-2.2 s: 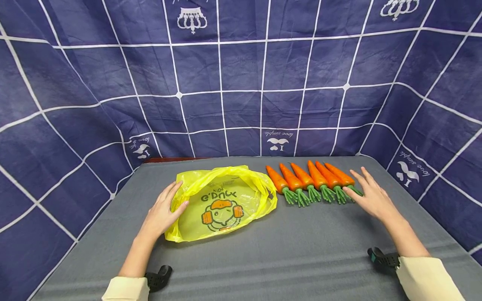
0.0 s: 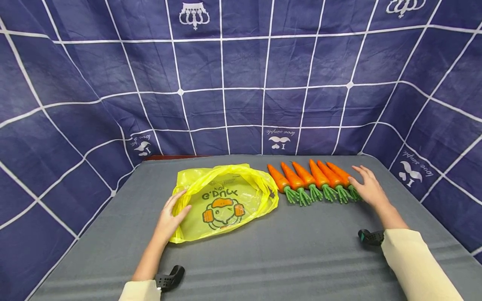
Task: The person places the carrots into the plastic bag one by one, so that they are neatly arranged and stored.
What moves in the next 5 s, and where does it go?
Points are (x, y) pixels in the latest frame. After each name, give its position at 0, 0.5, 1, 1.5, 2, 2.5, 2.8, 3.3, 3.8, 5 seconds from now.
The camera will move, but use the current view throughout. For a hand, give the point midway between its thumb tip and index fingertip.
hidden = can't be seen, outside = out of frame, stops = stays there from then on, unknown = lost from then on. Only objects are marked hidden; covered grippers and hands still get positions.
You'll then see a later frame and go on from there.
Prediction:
orange toy carrot: (343, 176) (343, 176) (343, 176) (342, 175) (345, 176) (349, 180) (350, 179) (346, 177) (329, 178) (283, 204)
right hand: (352, 172) (348, 174) (346, 174) (346, 177) (346, 181) (351, 182) (353, 180) (348, 177) (331, 178) (283, 205)

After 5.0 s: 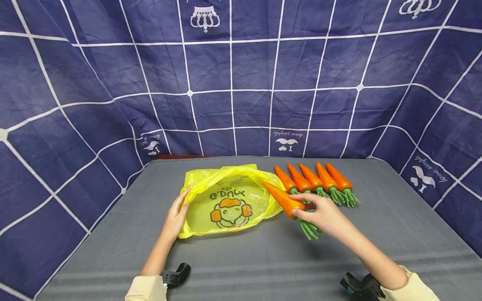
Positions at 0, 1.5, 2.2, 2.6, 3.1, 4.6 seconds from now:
orange toy carrot: (289, 205) (228, 212) (207, 205) (205, 203) (201, 203) (196, 208)
right hand: (290, 207) (224, 214) (203, 207) (200, 203) (195, 201) (190, 211)

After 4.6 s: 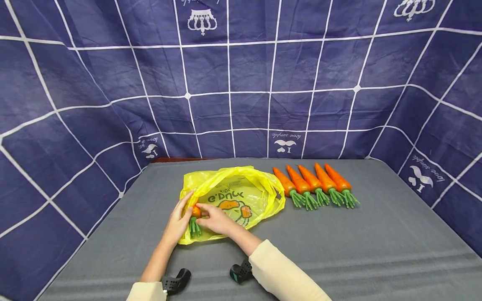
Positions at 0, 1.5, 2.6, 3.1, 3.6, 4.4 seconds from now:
right hand: (190, 214) (220, 203) (301, 185) (329, 181) (337, 179) (339, 185)

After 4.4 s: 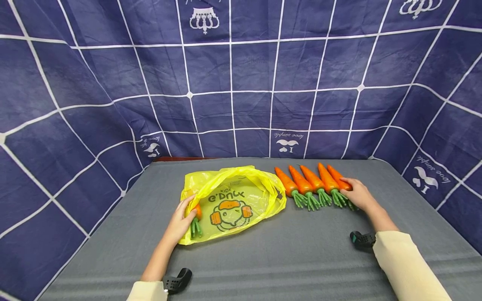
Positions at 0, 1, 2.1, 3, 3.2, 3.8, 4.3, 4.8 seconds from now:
orange toy carrot: (341, 182) (349, 180) (313, 181) (284, 202) (276, 208) (253, 217) (233, 213) (220, 210)
right hand: (341, 185) (348, 181) (313, 184) (282, 205) (274, 212) (249, 223) (229, 220) (213, 212)

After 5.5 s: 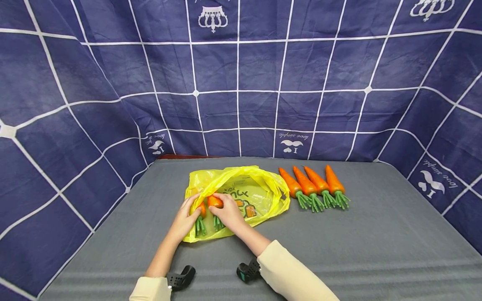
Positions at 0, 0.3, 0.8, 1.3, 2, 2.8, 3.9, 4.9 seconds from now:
right hand: (207, 203) (205, 202) (204, 203) (204, 204) (206, 205) (218, 203) (246, 199) (288, 191)

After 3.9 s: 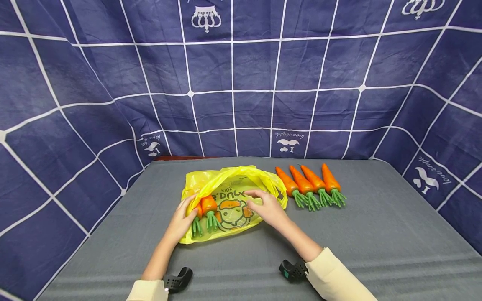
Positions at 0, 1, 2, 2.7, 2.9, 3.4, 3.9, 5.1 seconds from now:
right hand: (243, 199) (284, 190) (326, 181) (332, 178) (330, 179) (331, 182) stops

